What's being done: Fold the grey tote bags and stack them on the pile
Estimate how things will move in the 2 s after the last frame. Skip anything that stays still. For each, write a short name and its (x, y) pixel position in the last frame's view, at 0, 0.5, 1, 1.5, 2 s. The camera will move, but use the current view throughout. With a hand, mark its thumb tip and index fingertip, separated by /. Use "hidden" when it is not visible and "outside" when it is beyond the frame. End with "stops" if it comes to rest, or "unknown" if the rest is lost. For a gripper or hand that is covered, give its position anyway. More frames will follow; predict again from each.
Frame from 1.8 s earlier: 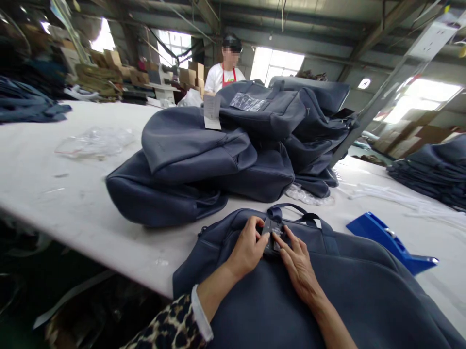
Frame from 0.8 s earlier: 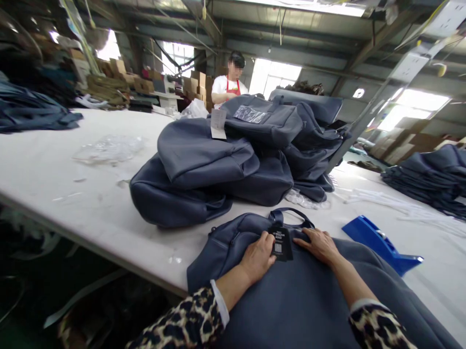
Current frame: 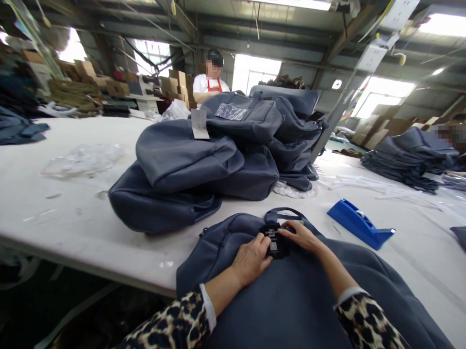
left hand: (269, 258)/(270, 248) (266, 248)/(269, 233) (268, 248)/(272, 233) (272, 251)/(272, 230) (270, 252)/(272, 230)
right hand: (279, 228)/(280, 228) (277, 239)/(279, 230) (281, 223)/(284, 226) (273, 209)/(276, 219) (289, 238)/(294, 234)

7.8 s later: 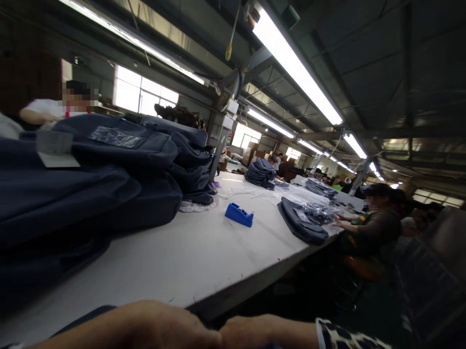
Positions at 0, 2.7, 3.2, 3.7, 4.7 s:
grey tote bag with clear pocket and black label: hidden (229, 268) (225, 246) (196, 252) (210, 257)

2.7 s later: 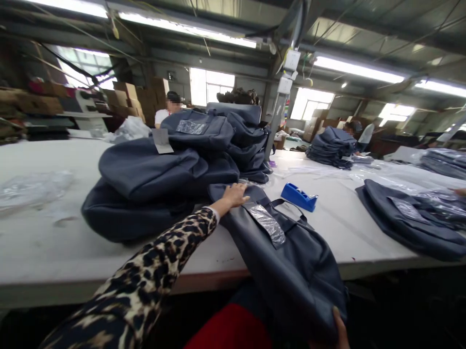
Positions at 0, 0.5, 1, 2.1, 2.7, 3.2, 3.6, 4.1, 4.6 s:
grey tote bag with clear pocket and black label: (284, 250) (280, 227) (251, 227) (264, 234) (252, 227) (250, 231) (250, 230) (251, 229) (254, 227)
left hand: (249, 198)/(247, 190) (227, 218)/(228, 215) (198, 236)/(219, 224) (213, 262)/(219, 248) (189, 241)/(188, 237) (181, 245)/(189, 247) (186, 225)/(184, 219) (199, 215)/(195, 221) (201, 219)/(199, 218)
right hand: (333, 309)/(315, 299) (342, 246)/(340, 248) (318, 218)/(319, 219) (296, 264)/(289, 241) (252, 264)/(242, 245) (240, 251)/(235, 242) (215, 253)/(212, 231) (215, 251)/(213, 227) (216, 248)/(212, 228)

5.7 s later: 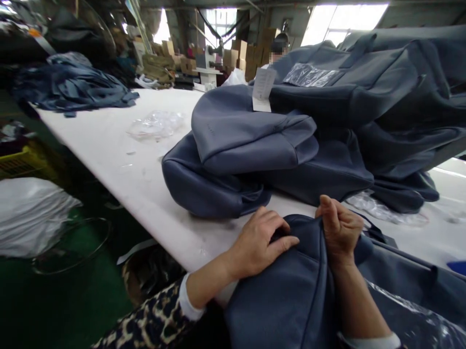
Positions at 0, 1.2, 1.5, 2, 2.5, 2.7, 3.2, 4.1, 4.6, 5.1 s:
grey tote bag with clear pocket and black label: (357, 296) (372, 299) (362, 290) (355, 291) (356, 297) (414, 343) (361, 340) outside outside (362, 348)
left hand: (300, 241)/(291, 236) (289, 241)/(279, 244) (278, 252)/(270, 227) (291, 321)/(302, 283) outside outside/(304, 347) (308, 346)/(325, 312) outside/(331, 335) (408, 307)/(385, 296) (410, 300)/(388, 294)
right hand: (321, 197)/(319, 222) (295, 206)/(296, 212) (285, 212)/(292, 216) (281, 215)/(287, 214) (283, 215)/(287, 215) (284, 212)/(288, 215) (414, 266)/(411, 243) (393, 344)/(388, 304) outside outside/(372, 335)

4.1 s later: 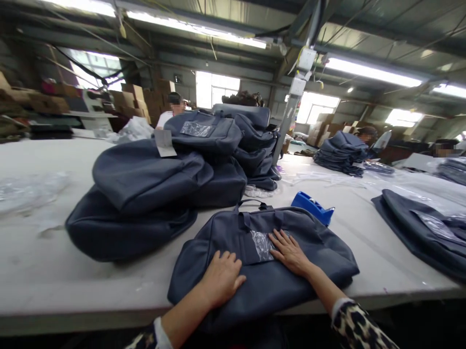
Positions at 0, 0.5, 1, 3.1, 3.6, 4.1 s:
grey tote bag with clear pocket and black label: (262, 257) (259, 264) (259, 263) (260, 235) (255, 252) (256, 264)
left hand: (245, 276)/(242, 267) (266, 230)/(262, 232) (264, 226)/(260, 230) (278, 187)/(270, 180) (280, 289)/(283, 290) outside/(288, 319)
right hand: (269, 251)/(267, 236) (272, 270)/(267, 265) (269, 254)/(264, 254) (285, 281)/(278, 276) unknown

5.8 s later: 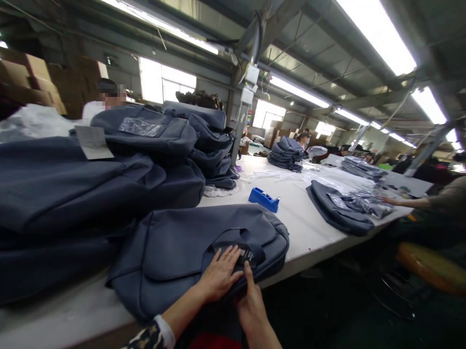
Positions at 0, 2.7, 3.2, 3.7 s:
grey tote bag with clear pocket and black label: (200, 254) (283, 199) stops
grey tote bag with white hang tag: (76, 182) (165, 281) (218, 272) (221, 271)
left hand: (242, 272)/(242, 252) (158, 250)/(159, 218) (165, 266)/(166, 255) (174, 257)/(167, 258)

